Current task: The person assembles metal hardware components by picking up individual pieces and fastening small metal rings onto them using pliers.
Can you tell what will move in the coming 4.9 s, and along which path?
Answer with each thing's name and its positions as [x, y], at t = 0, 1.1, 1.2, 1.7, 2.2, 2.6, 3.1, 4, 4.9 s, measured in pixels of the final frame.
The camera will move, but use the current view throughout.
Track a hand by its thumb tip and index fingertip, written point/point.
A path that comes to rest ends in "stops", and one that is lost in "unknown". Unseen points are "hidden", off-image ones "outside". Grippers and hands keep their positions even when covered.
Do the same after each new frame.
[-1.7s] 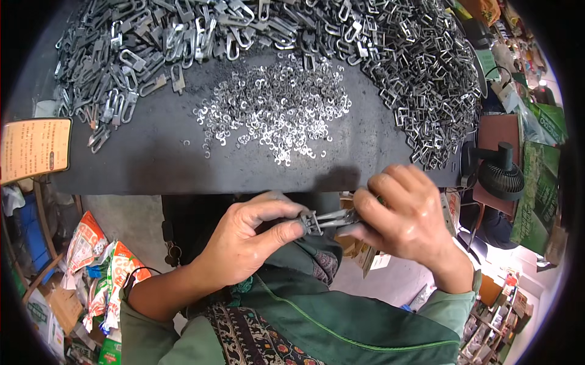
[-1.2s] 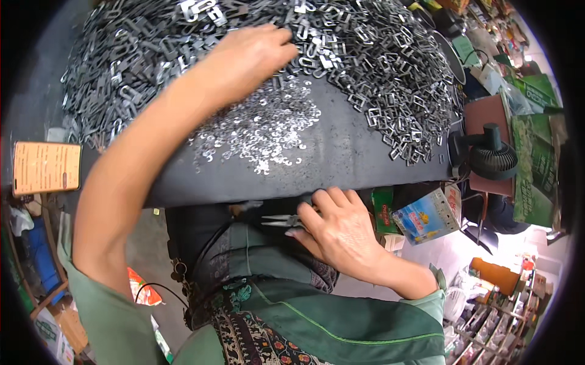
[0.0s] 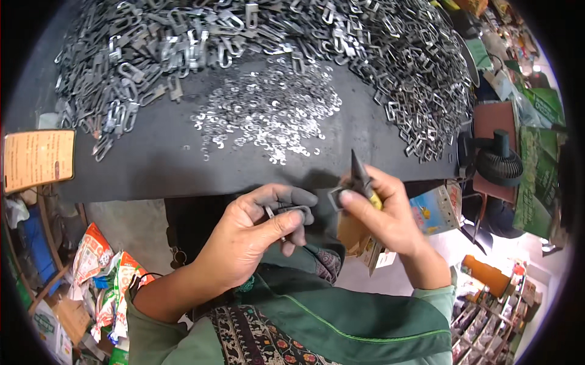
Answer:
yellow-handled needle-nose pliers: [362, 182] [358, 200] [351, 204] [344, 192] [353, 165] [354, 201] [352, 212] [380, 98] [352, 210]
flat metal hook: [294, 213] [314, 219] [309, 217] [304, 226] [292, 217] [294, 215] [303, 217] hidden hidden
rectangular metal loop: [337, 198] [331, 209] [326, 211] [321, 220] [307, 217] [308, 215] [316, 218] hidden hidden
small open metal ring: [317, 151] [317, 151] [317, 151] [317, 151] [320, 154] [309, 212] [313, 218] hidden hidden
left hand: [299, 212]/[307, 200] [310, 222]/[319, 218] [314, 225]/[319, 215] [304, 227]/[313, 216] [294, 223]/[300, 215] [297, 220]/[303, 216] [308, 221]/[311, 217] [286, 230]/[302, 218] [291, 230]/[298, 219]
right hand: [340, 195]/[345, 198] [333, 210]/[339, 205] [329, 210]/[337, 203] [339, 208]/[353, 196] [353, 179]/[367, 164] [359, 211]/[370, 183] [354, 225]/[367, 202] [380, 108]/[393, 110] [328, 220]/[334, 212]

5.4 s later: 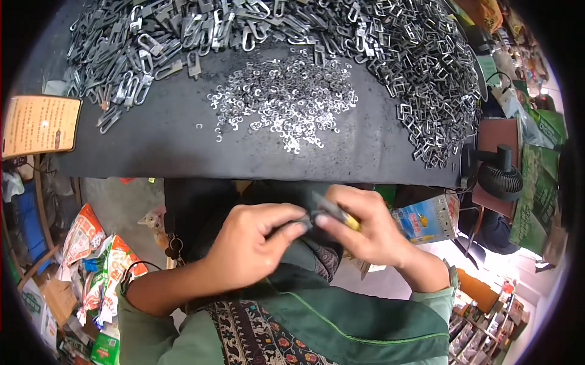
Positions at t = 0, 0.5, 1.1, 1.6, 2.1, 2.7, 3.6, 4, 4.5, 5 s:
yellow-handled needle-nose pliers: [335, 211] [342, 166] [340, 168] [340, 209] [342, 198] [327, 199] [432, 126] [433, 103] [437, 103] [445, 105]
flat metal hook: [296, 222] [279, 224] [272, 213] [289, 214] [293, 209] hidden hidden hidden hidden hidden
rectangular metal loop: [314, 218] [294, 219] [288, 213] [306, 214] [307, 210] hidden hidden hidden hidden hidden
small open metal ring: hidden hidden [304, 163] [302, 217] [302, 210] hidden hidden hidden hidden hidden
left hand: [304, 228]/[305, 215] [284, 231]/[293, 219] [277, 222]/[281, 209] [296, 221]/[298, 215] [297, 214]/[300, 209] [160, 196]/[158, 187] [179, 213]/[183, 211] [171, 189]/[172, 185] [190, 215]/[187, 208] [193, 222]/[185, 213]
right hand: [319, 221]/[328, 217] [340, 185]/[356, 161] [345, 182]/[359, 162] [340, 222]/[352, 194] [344, 208]/[352, 176] [334, 213]/[338, 189] [424, 127]/[432, 131] [429, 110]/[439, 96] [436, 109]/[444, 93] [443, 113]/[450, 94]

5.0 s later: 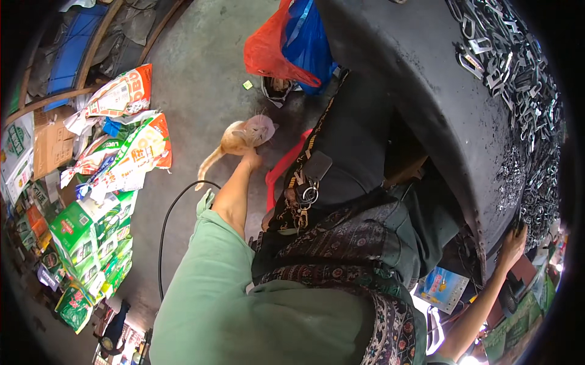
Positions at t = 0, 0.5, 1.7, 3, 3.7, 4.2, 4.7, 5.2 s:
yellow-handled needle-nose pliers: [519, 225] [517, 224] [517, 222] [516, 223] [517, 224] [516, 225] [517, 224] [510, 218]
left hand: [265, 155]/[260, 141] [251, 84]/[269, 84] [231, 118]/[242, 120] [222, 114]/[229, 116] [261, 131]/[259, 122] [270, 140]/[269, 130] [258, 145]/[252, 138] [354, 148]/[360, 133]

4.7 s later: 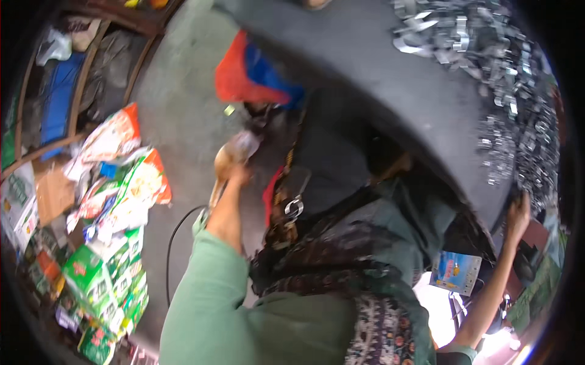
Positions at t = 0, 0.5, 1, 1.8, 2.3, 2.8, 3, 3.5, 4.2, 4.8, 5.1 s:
yellow-handled needle-nose pliers: [518, 193] [509, 190] [507, 195] [504, 208] [501, 232] [489, 233] [478, 233] [479, 221] [498, 219] [497, 215] [497, 213]
flat metal hook: [411, 44] [411, 44] [380, 29] [472, 233] [475, 221] [470, 225] [460, 223] [454, 221] [448, 239] [450, 249] [451, 247]
rectangular metal loop: hidden hidden hidden hidden hidden [480, 223] [469, 221] [463, 221] [453, 244] [456, 255] [456, 254]
left hand: [249, 166]/[242, 160] [323, 159]/[326, 143] [362, 37]/[385, 14] [473, 234]/[475, 219] [485, 225]/[477, 213] [474, 226]/[471, 223] [466, 231]/[464, 225] [459, 226]/[458, 217] [452, 245]/[450, 242] [455, 255]/[452, 249] [456, 253]/[453, 248]
right hand: [516, 201]/[523, 191] [507, 194]/[515, 189] [506, 201]/[514, 193] [501, 212]/[508, 204] [490, 233]/[492, 222] [476, 230]/[480, 226] [466, 231]/[470, 224] [469, 232]/[483, 211] [493, 227]/[505, 223] [493, 223]/[506, 215] [494, 222]/[506, 213]

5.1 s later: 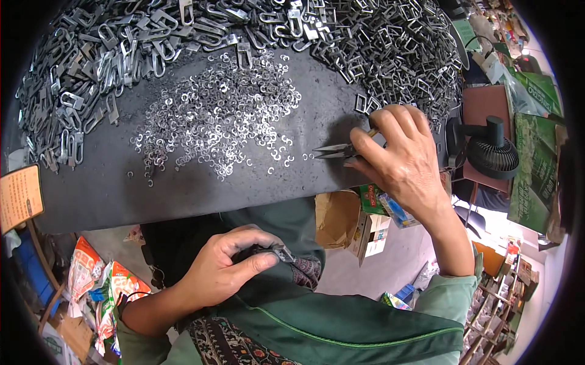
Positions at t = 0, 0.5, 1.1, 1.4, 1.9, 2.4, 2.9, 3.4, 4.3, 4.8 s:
yellow-handled needle-nose pliers: [349, 151] [346, 160] [319, 225] [316, 234] [365, 101] [315, 220] [300, 230] [333, 143] [325, 183] [310, 216]
flat metal hook: [271, 251] [270, 249] [262, 240] [259, 241] hidden hidden hidden hidden hidden hidden
rectangular metal loop: [285, 255] [283, 252] [279, 240] [273, 241] hidden hidden hidden hidden hidden hidden
small open metal ring: [312, 156] [309, 163] [276, 238] [272, 239] hidden hidden hidden hidden hidden hidden
flat metal hook: hidden hidden hidden hidden [199, 219] [268, 231] [257, 245] [255, 256] [256, 229] [256, 235]
rectangular metal loop: hidden hidden hidden hidden hidden [283, 218] [276, 238] [274, 258] [272, 231] [271, 232]
small open metal ring: hidden hidden hidden hidden hidden hidden hidden [291, 157] [289, 194] [270, 231]
left hand: [274, 259]/[280, 248] [269, 257]/[276, 246] [263, 246]/[272, 237] [258, 246]/[266, 235] [205, 223]/[202, 194] [260, 233]/[274, 227] [257, 242]/[258, 225] [259, 265]/[267, 255] [258, 242]/[263, 233] [258, 241]/[265, 230]
right hand: [358, 162]/[363, 140] [357, 173]/[365, 150] [324, 249]/[334, 200] [325, 248]/[333, 222] [363, 113]/[380, 114] [294, 227]/[298, 214] [281, 253]/[288, 239] [343, 150]/[352, 125] [338, 190]/[344, 159] [313, 233]/[318, 196]

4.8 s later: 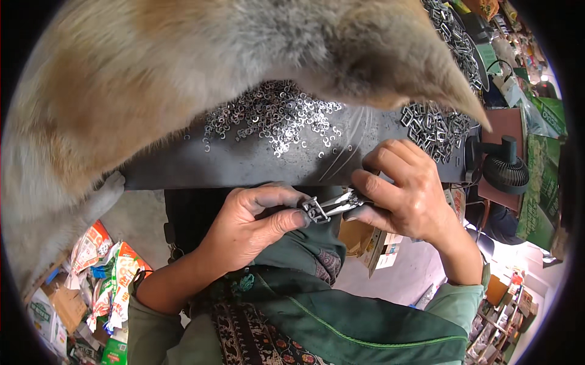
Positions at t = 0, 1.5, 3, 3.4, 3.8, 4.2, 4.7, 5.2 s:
yellow-handled needle-nose pliers: [353, 199] [412, 176] [406, 165] [417, 168] [353, 206] [357, 212] [345, 205] [366, 161]
flat metal hook: hidden hidden [157, 85] [132, 90] [284, 219] [303, 224] [304, 225] [299, 229]
rectangular metal loop: hidden hidden hidden hidden [326, 212] [327, 215] [320, 219] [314, 233]
small open metal ring: hidden hidden hidden hidden [350, 149] [350, 149] [350, 149] [336, 152]
left hand: [305, 216]/[311, 208] [118, 120]/[116, 106] [158, 94]/[154, 75] [136, 92]/[129, 78] [281, 221]/[288, 213] [304, 226]/[305, 222] [303, 230]/[309, 220] [301, 231]/[307, 229]
right hand: [353, 215]/[362, 181] [409, 183]/[420, 170] [417, 175]/[416, 160] [419, 179]/[423, 164] [332, 218]/[337, 212] [329, 221]/[336, 214] [340, 214]/[354, 197] [370, 177]/[380, 155]

